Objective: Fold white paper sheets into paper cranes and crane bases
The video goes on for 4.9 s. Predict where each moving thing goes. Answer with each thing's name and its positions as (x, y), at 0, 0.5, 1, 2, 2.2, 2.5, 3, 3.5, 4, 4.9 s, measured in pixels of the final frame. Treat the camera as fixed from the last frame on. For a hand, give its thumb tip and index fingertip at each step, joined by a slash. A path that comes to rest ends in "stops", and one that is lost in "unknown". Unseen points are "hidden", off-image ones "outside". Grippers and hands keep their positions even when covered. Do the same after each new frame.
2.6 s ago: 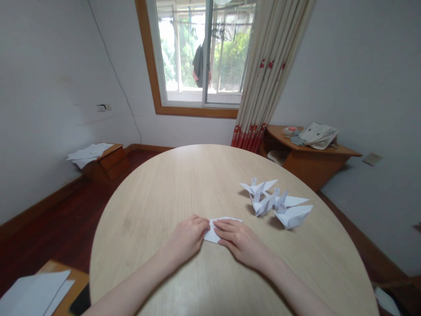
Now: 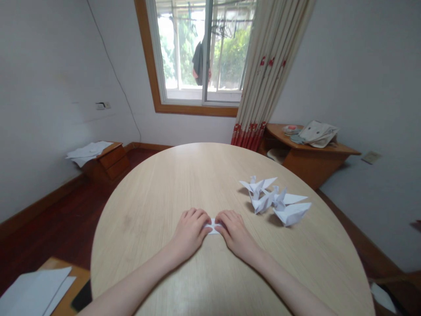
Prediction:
left hand: (209, 226)/(211, 226) (205, 230)/(211, 225) (202, 232)/(211, 226) (208, 236)/(215, 231) (208, 233)/(215, 231) (209, 231)/(215, 231) (208, 227)/(214, 232) (210, 227)/(210, 232) (210, 226)/(204, 226) (208, 231)/(205, 230)
right hand: (218, 225)/(215, 227) (218, 227)/(216, 225) (224, 227)/(217, 226) (223, 229)/(212, 231) (219, 233)/(213, 232) (219, 231)/(212, 231) (218, 227)/(212, 231) (223, 227)/(217, 232) (219, 223)/(220, 224) (219, 224)/(218, 226)

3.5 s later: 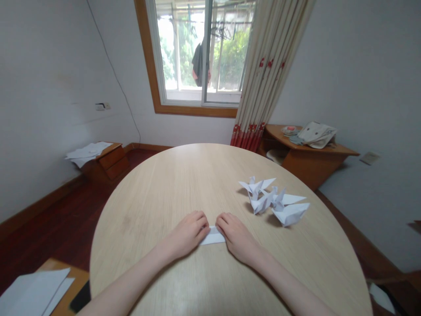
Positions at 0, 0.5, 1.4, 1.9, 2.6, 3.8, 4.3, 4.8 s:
white folded paper crane base: (213, 235) (212, 235) (213, 232) (210, 224) (211, 229) (211, 229) (212, 235) (214, 239)
left hand: (209, 227)/(209, 232) (209, 227)/(203, 227) (207, 231)/(204, 231) (206, 226)/(206, 226) (212, 238)/(209, 225) (210, 232)/(213, 236) (206, 237)/(211, 239) (206, 238)/(210, 234)
right hand: (223, 227)/(217, 232) (218, 223)/(220, 224) (218, 225)/(218, 226) (219, 225)/(216, 226) (218, 233)/(219, 239) (216, 235)/(209, 237) (216, 232)/(214, 237) (218, 230)/(215, 230)

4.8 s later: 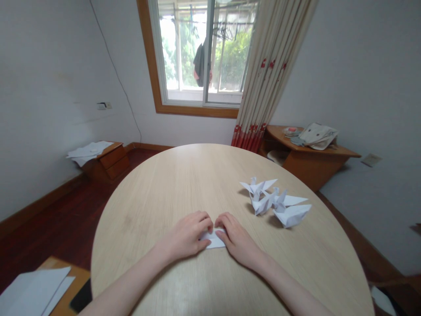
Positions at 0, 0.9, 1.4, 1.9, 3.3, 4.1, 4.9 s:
white folded paper crane base: (214, 240) (215, 235) (211, 228) (211, 226) (210, 237) stops
left hand: (207, 239)/(211, 235) (208, 243)/(213, 238) (205, 226)/(211, 225) (195, 237)/(207, 220) (206, 226)/(209, 212) (201, 242)/(210, 228) (204, 229)/(209, 230)
right hand: (219, 230)/(216, 231) (220, 230)/(218, 231) (219, 229)/(210, 227) (220, 233)/(207, 224) (216, 271)/(208, 237) (215, 254)/(211, 242) (214, 243)/(210, 228)

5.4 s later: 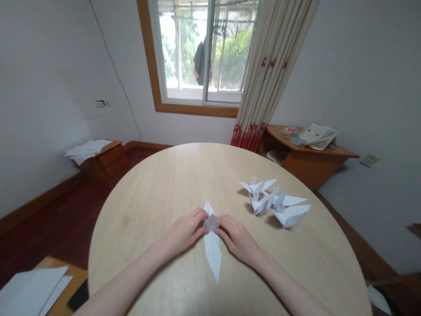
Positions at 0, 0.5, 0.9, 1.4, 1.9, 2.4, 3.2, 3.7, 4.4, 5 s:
left hand: (208, 227)/(211, 225) (205, 224)/(206, 204) (204, 223)/(208, 212) (207, 225)/(209, 216) (209, 232)/(210, 217) (209, 225)/(211, 219) (209, 220)/(215, 223) (216, 225)/(217, 222) (211, 221)/(214, 222) (207, 223)/(204, 207)
right hand: (217, 228)/(209, 227) (219, 225)/(214, 206) (217, 225)/(207, 215) (217, 227)/(207, 217) (217, 228)/(207, 217) (219, 222)/(215, 213) (218, 224)/(218, 231) (222, 226)/(214, 228) (221, 220)/(218, 218) (219, 222)/(218, 217)

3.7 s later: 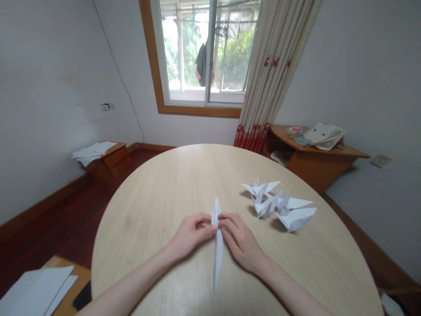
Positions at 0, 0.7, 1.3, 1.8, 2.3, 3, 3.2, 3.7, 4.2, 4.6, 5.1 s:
white folded paper crane base: (217, 233) (214, 233) (215, 235) (213, 235) (213, 235) (213, 227) (214, 221) stops
left hand: (217, 228)/(219, 225) (212, 224)/(216, 225) (208, 225)/(206, 209) (206, 225)/(206, 210) (200, 225)/(210, 225) (208, 234)/(210, 228) (211, 232)/(210, 231) (209, 228)/(212, 221) (206, 231)/(211, 209) (206, 230)/(212, 217) (207, 230)/(211, 221)
right hand: (224, 229)/(216, 231) (223, 223)/(220, 220) (221, 225)/(220, 220) (222, 226)/(218, 211) (221, 228)/(212, 231) (221, 235)/(214, 235) (220, 232)/(216, 237) (221, 229)/(215, 226) (221, 228)/(215, 219) (221, 228)/(214, 216) (220, 229)/(209, 215)

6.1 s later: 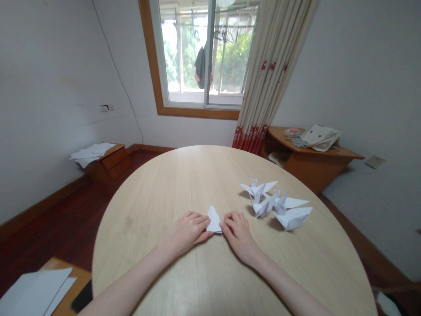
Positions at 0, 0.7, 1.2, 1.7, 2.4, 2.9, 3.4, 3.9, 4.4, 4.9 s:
left hand: (215, 231)/(214, 227) (208, 222)/(208, 211) (211, 222)/(209, 225) (212, 225)/(210, 228) (216, 227)/(211, 232) (213, 224)/(213, 228) (213, 226)/(212, 230) (214, 222)/(213, 225) (216, 225)/(221, 225) (212, 229)/(216, 213)
right hand: (221, 222)/(222, 231) (221, 222)/(222, 228) (223, 222)/(222, 227) (224, 222)/(220, 221) (224, 223)/(222, 227) (223, 226)/(218, 226) (215, 236)/(215, 230) (221, 228)/(217, 219) (223, 227)/(219, 223) (224, 225)/(220, 227)

